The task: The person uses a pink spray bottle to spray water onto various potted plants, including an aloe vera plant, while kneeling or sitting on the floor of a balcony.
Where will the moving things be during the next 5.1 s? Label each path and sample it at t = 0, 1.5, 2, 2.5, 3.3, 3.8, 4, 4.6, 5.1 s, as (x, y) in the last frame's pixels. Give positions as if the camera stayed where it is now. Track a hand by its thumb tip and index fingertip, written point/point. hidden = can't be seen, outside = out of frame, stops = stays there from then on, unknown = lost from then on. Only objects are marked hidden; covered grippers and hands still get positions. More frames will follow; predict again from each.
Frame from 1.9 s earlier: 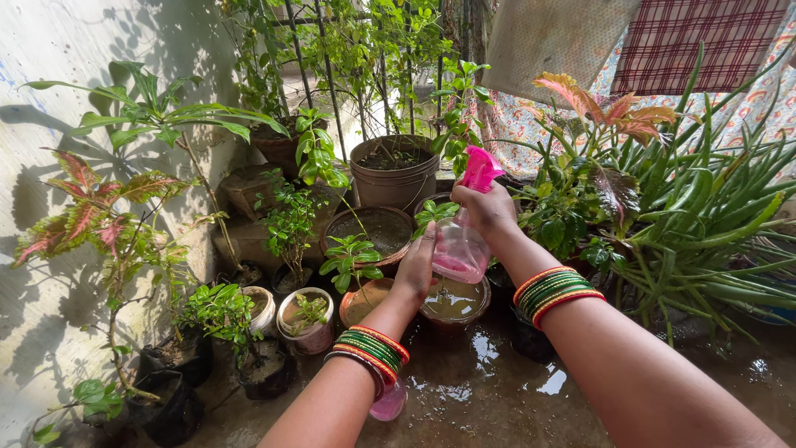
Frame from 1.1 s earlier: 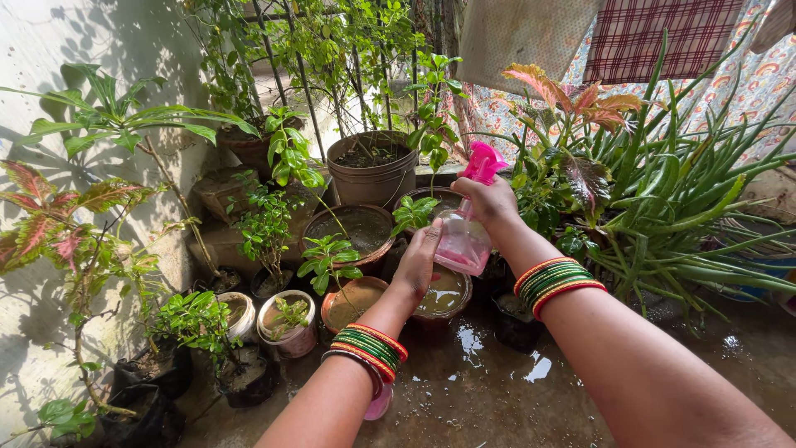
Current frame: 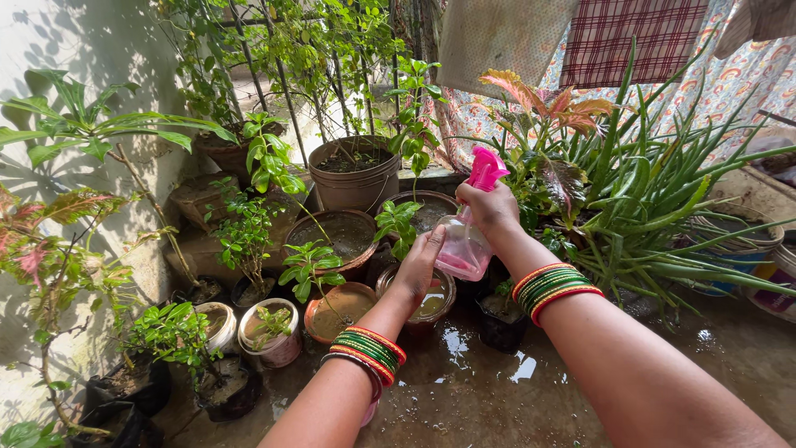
pink spray bottle: (471, 224) (532, 222) (539, 224) (542, 223) (551, 224) (547, 223) (542, 223) (509, 225) (469, 232)
left hand: (438, 228)/(442, 232) (512, 239)/(500, 222) (518, 247)/(500, 228) (518, 245)/(503, 228) (498, 230)/(508, 231) (498, 229)/(507, 230) (496, 231)/(504, 234) (480, 229)/(487, 235) (440, 230)/(450, 242)
right hand: (459, 193)/(468, 192) (529, 184)/(536, 183) (540, 193)/(548, 200) (542, 187)/(553, 189) (549, 189)/(558, 193) (547, 187)/(560, 195) (536, 191)/(551, 195) (484, 197)/(506, 181) (447, 205)/(463, 195)

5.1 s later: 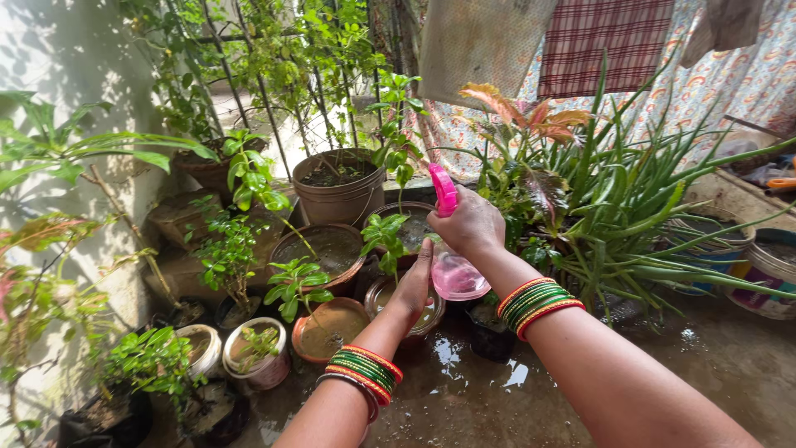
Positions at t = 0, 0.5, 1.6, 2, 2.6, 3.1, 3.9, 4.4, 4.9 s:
pink spray bottle: (454, 243) (427, 250) (386, 262) (382, 263) (350, 264) (365, 253) (371, 257) (346, 269) (344, 265)
left hand: (426, 241)/(436, 253) (396, 246)/(417, 262) (350, 245)/(393, 259) (343, 246)/(375, 269) (294, 259)/(337, 261) (320, 249)/(364, 253) (321, 252)/(367, 264) (295, 269)/(341, 274) (295, 262)/(333, 269)
right hand: (431, 216)/(446, 206) (399, 229)/(415, 211) (355, 244)/(367, 226) (353, 244)/(368, 227) (325, 260)/(349, 218) (341, 245)/(363, 210) (340, 248)/(366, 212) (319, 261)/(338, 233) (319, 257)/(340, 227)

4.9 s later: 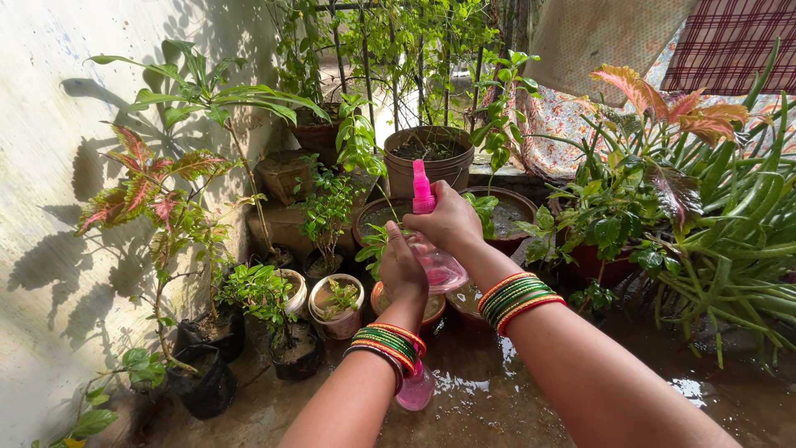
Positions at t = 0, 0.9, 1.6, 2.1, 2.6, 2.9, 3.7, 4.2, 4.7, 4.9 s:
pink spray bottle: (432, 235) (430, 244) (444, 242) (444, 240) (460, 235) (479, 234) (527, 237) (539, 241) stops
left hand: (387, 224)/(418, 238) (396, 228)/(413, 232) (402, 225)/(427, 241) (401, 223)/(425, 243) (418, 220)/(445, 235) (446, 225)/(464, 234) (512, 246)/(495, 234) (535, 263)/(506, 238) stops
right hand: (409, 223)/(432, 198) (405, 233)/(421, 206) (424, 225)/(428, 206) (428, 224)/(438, 210) (446, 215)/(458, 201) (470, 212)/(480, 205) (514, 215)/(522, 216) (526, 221)/(531, 224) (526, 217)/(536, 208) (524, 220)/(533, 211)

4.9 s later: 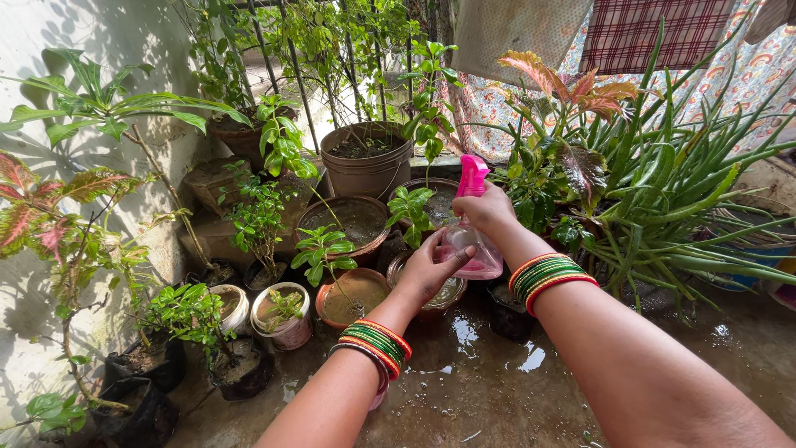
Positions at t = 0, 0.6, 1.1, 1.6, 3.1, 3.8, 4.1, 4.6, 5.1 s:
pink spray bottle: (470, 228) (478, 218) (493, 212) (510, 214) (529, 213) (523, 212) (521, 214) (516, 211) (500, 215)
left hand: (470, 252)/(448, 230) (472, 245)/(446, 222) (480, 247)/(458, 221) (496, 249)/(478, 223) (510, 256)/(493, 226) (504, 253)/(488, 226) (504, 255)/(488, 226) (498, 252)/(483, 224) (480, 250)/(468, 229)
right hand: (457, 209)/(466, 200) (468, 199)/(479, 183) (484, 190)/(500, 181) (498, 192)/(517, 181) (519, 196)/(540, 183) (513, 193)/(533, 180) (510, 195)/(524, 183) (506, 190)/(522, 181) (486, 195)/(496, 182)

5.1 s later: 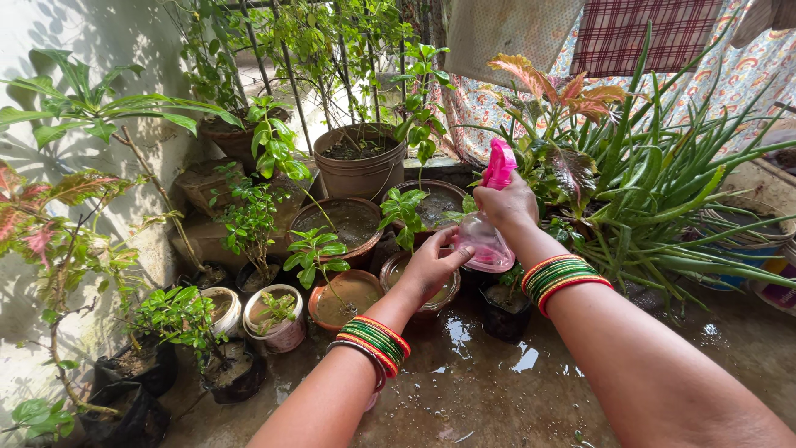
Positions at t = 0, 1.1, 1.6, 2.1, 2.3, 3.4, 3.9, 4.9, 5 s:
pink spray bottle: (491, 214) (420, 225) (396, 232) (390, 235) (392, 235) (399, 235) (399, 234) (412, 229) (415, 228)
left hand: (471, 250)/(459, 229) (430, 257)/(404, 224) (416, 268)/(393, 233) (412, 270)/(398, 242) (414, 269)/(382, 235) (420, 270)/(386, 235) (421, 269)/(385, 234) (433, 265)/(397, 227) (436, 265)/(404, 228)
right hand: (477, 194)/(487, 182) (405, 207)/(414, 198) (378, 215)/(379, 196) (372, 219)/(380, 202) (373, 218)/(380, 204) (380, 217)/(379, 197) (382, 218)/(381, 196) (393, 212)/(393, 195) (397, 213)/(400, 195)

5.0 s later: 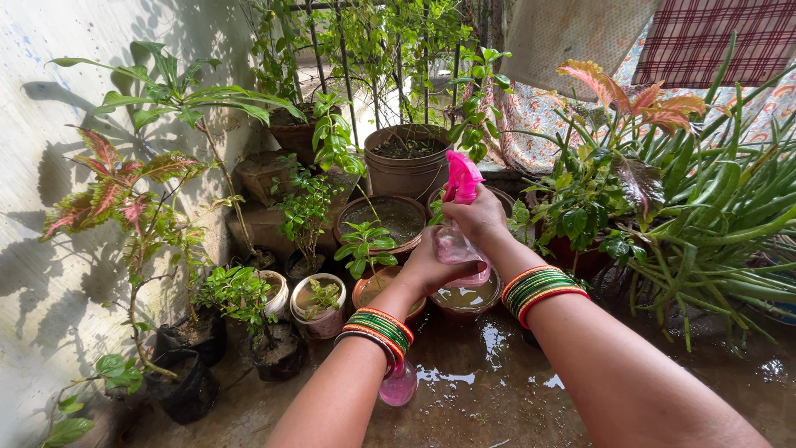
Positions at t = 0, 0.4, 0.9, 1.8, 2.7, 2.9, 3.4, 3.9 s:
pink spray bottle: (463, 229) (474, 231) (481, 228) (513, 231) (585, 236) (595, 237) (607, 231) (610, 224)
left hand: (482, 268)/(450, 228) (495, 271)/(463, 232) (502, 267)/(450, 224) (524, 269)/(478, 231) (579, 289)/(548, 242) (585, 290)/(553, 242) (589, 285)/(561, 237) (585, 273)/(564, 238)
right hand: (446, 212)/(449, 195) (455, 211)/(456, 195) (467, 210)/(472, 198) (502, 210)/(512, 201) (576, 214)/(593, 209) (589, 215)/(605, 210) (599, 208)/(617, 199) (603, 203)/(621, 196)

